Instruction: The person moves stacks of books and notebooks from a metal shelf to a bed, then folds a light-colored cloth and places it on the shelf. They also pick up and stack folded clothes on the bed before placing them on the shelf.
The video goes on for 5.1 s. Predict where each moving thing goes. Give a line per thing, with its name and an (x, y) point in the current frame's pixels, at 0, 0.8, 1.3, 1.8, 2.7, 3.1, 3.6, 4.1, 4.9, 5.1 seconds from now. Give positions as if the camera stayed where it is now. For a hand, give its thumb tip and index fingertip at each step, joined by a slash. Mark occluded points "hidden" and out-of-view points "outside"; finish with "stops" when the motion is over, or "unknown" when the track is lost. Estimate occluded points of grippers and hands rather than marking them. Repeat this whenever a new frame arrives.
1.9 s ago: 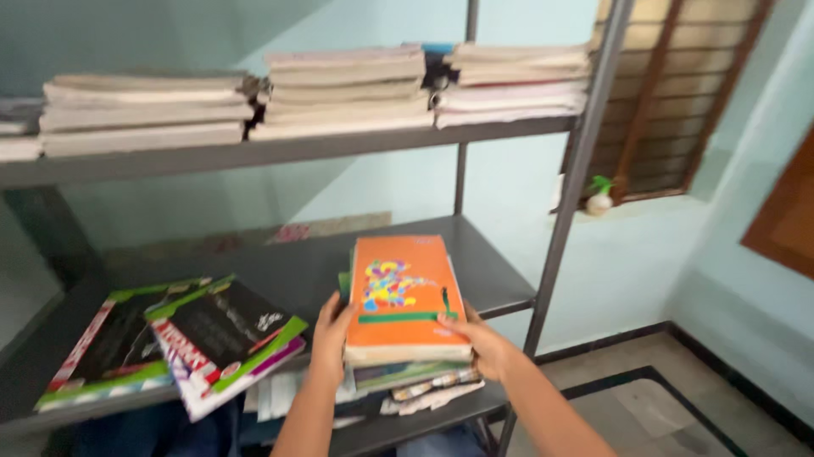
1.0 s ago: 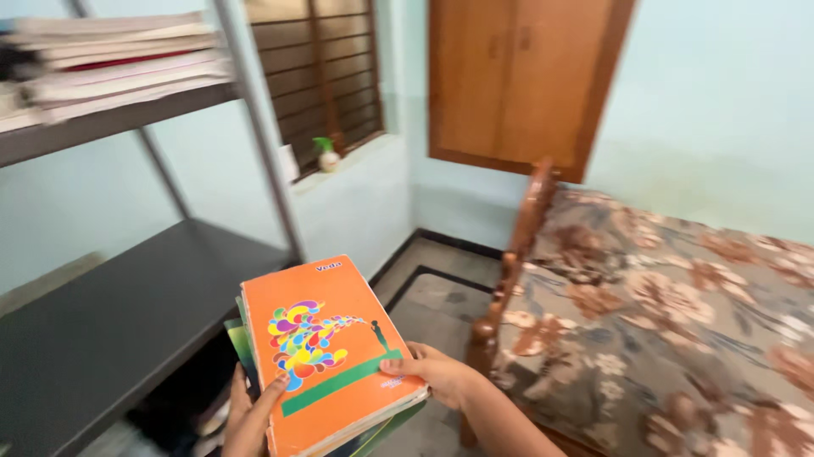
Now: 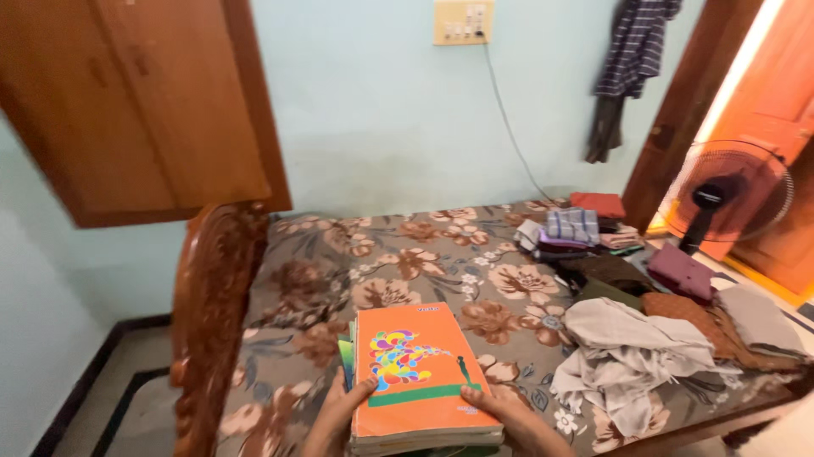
stack of notebooks with orange cover: (417, 374) (405, 284) (412, 290) stops
left hand: (372, 379)/(366, 359) (370, 278)/(344, 256) (336, 331)/(291, 303) outside unknown
right hand: (464, 385)/(452, 386) (411, 277)/(425, 268) (348, 317)/(351, 286) outside/(191, 452) unknown

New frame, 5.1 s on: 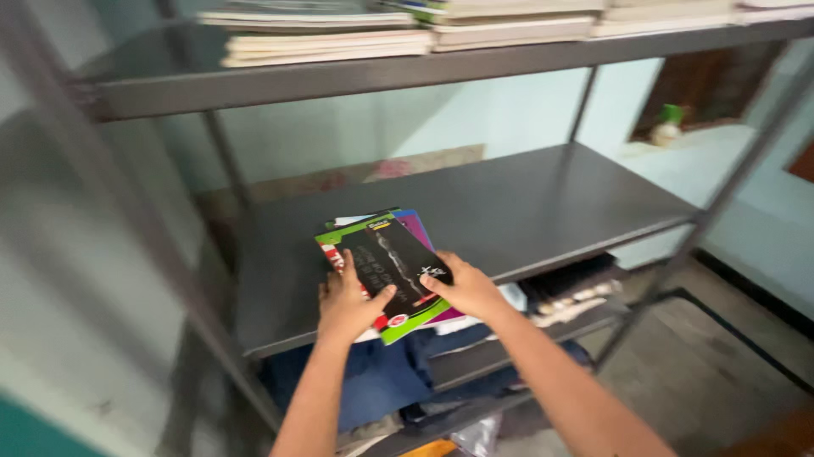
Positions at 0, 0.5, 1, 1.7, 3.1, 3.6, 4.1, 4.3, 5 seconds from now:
stack of black and green notebooks: (385, 272) (516, 304) outside outside outside outside hidden hidden hidden
left hand: (391, 290)/(341, 250) (480, 311)/(450, 263) (731, 421)/(707, 398) outside outside outside outside outside (736, 346)/(702, 290)
right hand: (420, 278)/(437, 249) (534, 312)/(519, 311) outside outside outside outside outside outside (758, 238)/(770, 173)

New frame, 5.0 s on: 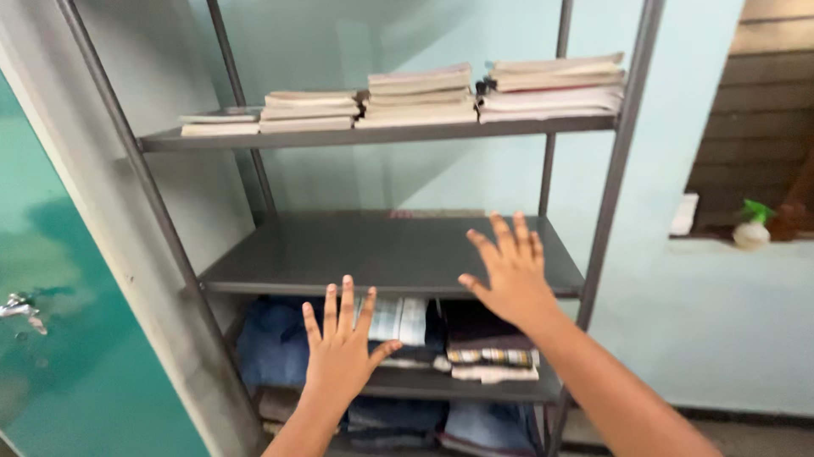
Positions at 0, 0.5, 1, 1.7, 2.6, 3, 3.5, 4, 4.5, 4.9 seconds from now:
stack of books with white and blue cover: (553, 89) (553, 89) (553, 89) (553, 89) (530, 67) (538, 64) (546, 80) (550, 72) (547, 90) (590, 292)
left hand: (399, 343)/(369, 290) (436, 232)/(415, 183) (460, 146)/(447, 95) (493, 121)/(492, 57) (489, 105)/(491, 104) (495, 104)/(493, 110) (482, 118)/(489, 38) (487, 121)/(490, 49) (467, 152)/(473, 76) (498, 273)/(503, 209)
right hand: (464, 280)/(474, 233) (529, 122)/(541, 32) (537, 112)/(540, 55) (499, 44)/(497, 28) (573, 102)/(562, 96) (580, 112)/(586, 46) (609, 131)/(670, 28) (588, 114)/(619, 48) (588, 149)/(619, 77) (695, 319)/(736, 236)

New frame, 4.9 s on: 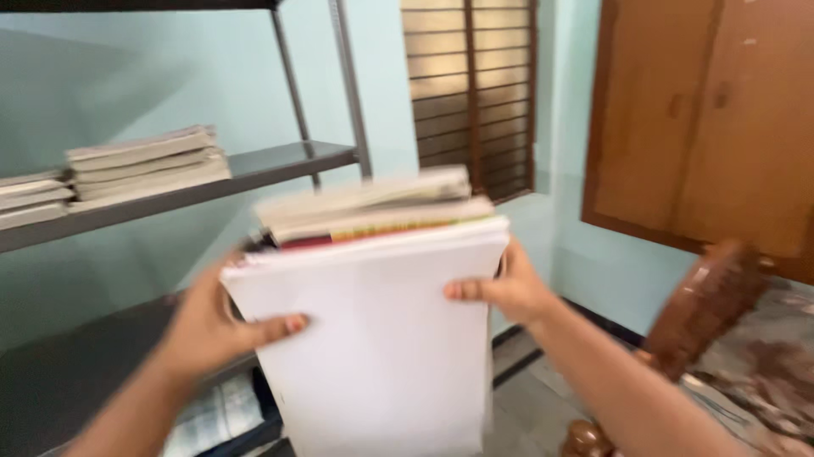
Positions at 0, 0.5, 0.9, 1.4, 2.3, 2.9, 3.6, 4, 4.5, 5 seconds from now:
stack of books with white and blue cover: (375, 311) outside outside outside outside stops
stack of thick books with teal back cover: (150, 165) (150, 165) (150, 165) (150, 165) (150, 165) (150, 165) (150, 165) (150, 165) (109, 137) (107, 135)
left hand: (301, 325)/(283, 262) outside/(542, 433) outside outside outside/(524, 432) outside (93, 390)/(14, 348) (81, 232)/(33, 192) (92, 180)/(60, 147) (108, 192)/(8, 93)
right hand: (450, 292)/(450, 225) outside outside outside outside/(575, 426) outside (155, 173)/(133, 73) (167, 172)/(158, 99) (172, 175)/(167, 97) (187, 168)/(207, 146)

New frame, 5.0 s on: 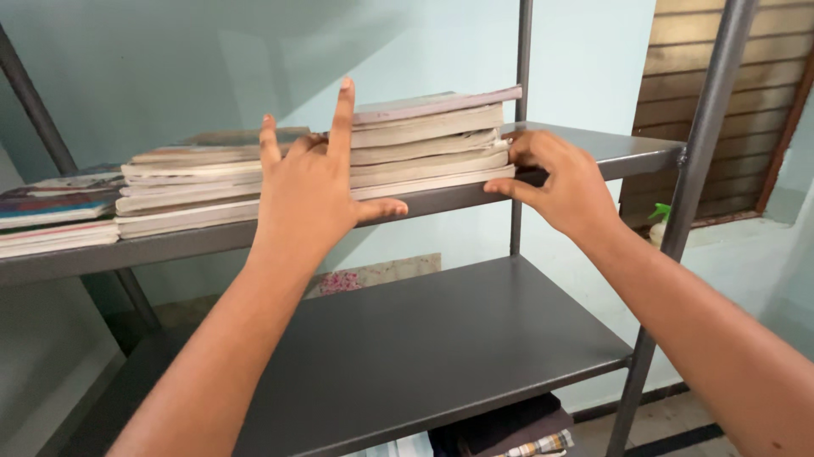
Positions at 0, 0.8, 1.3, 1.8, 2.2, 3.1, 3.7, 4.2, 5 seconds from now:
stack of thick books with teal back cover: (426, 145) (474, 149) (505, 162) (447, 165) (440, 184) hidden hidden hidden outside
left hand: (407, 218)/(339, 83) (404, 242)/(366, 118) (413, 240)/(370, 94) (377, 211)/(367, 109) (378, 225)/(374, 131) outside outside outside outside
right hand: (489, 192)/(515, 163) (542, 187)/(565, 174) (586, 213)/(634, 131) (532, 254)/(515, 115) (507, 208)/(537, 104) unknown

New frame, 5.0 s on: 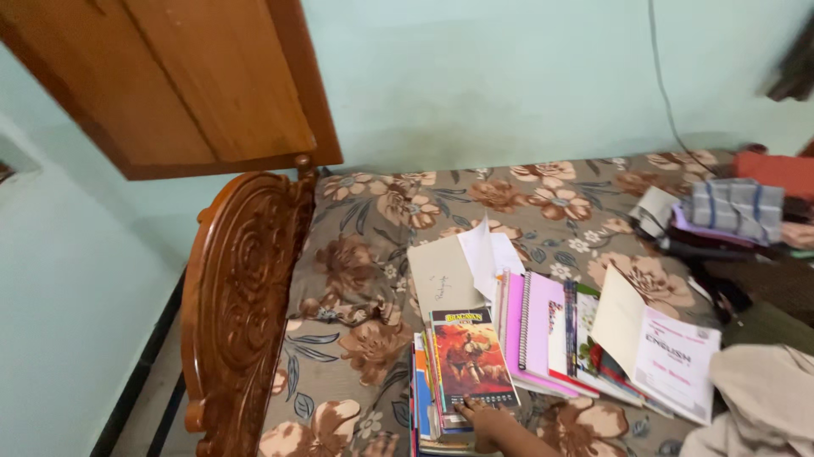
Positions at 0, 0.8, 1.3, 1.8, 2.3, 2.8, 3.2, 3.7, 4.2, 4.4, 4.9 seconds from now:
stack of thick books with teal back cover: (460, 374) (484, 385) hidden hidden hidden hidden hidden hidden hidden hidden hidden
left hand: (417, 443)/(406, 411) outside unknown
right hand: (478, 448)/(453, 402) outside unknown

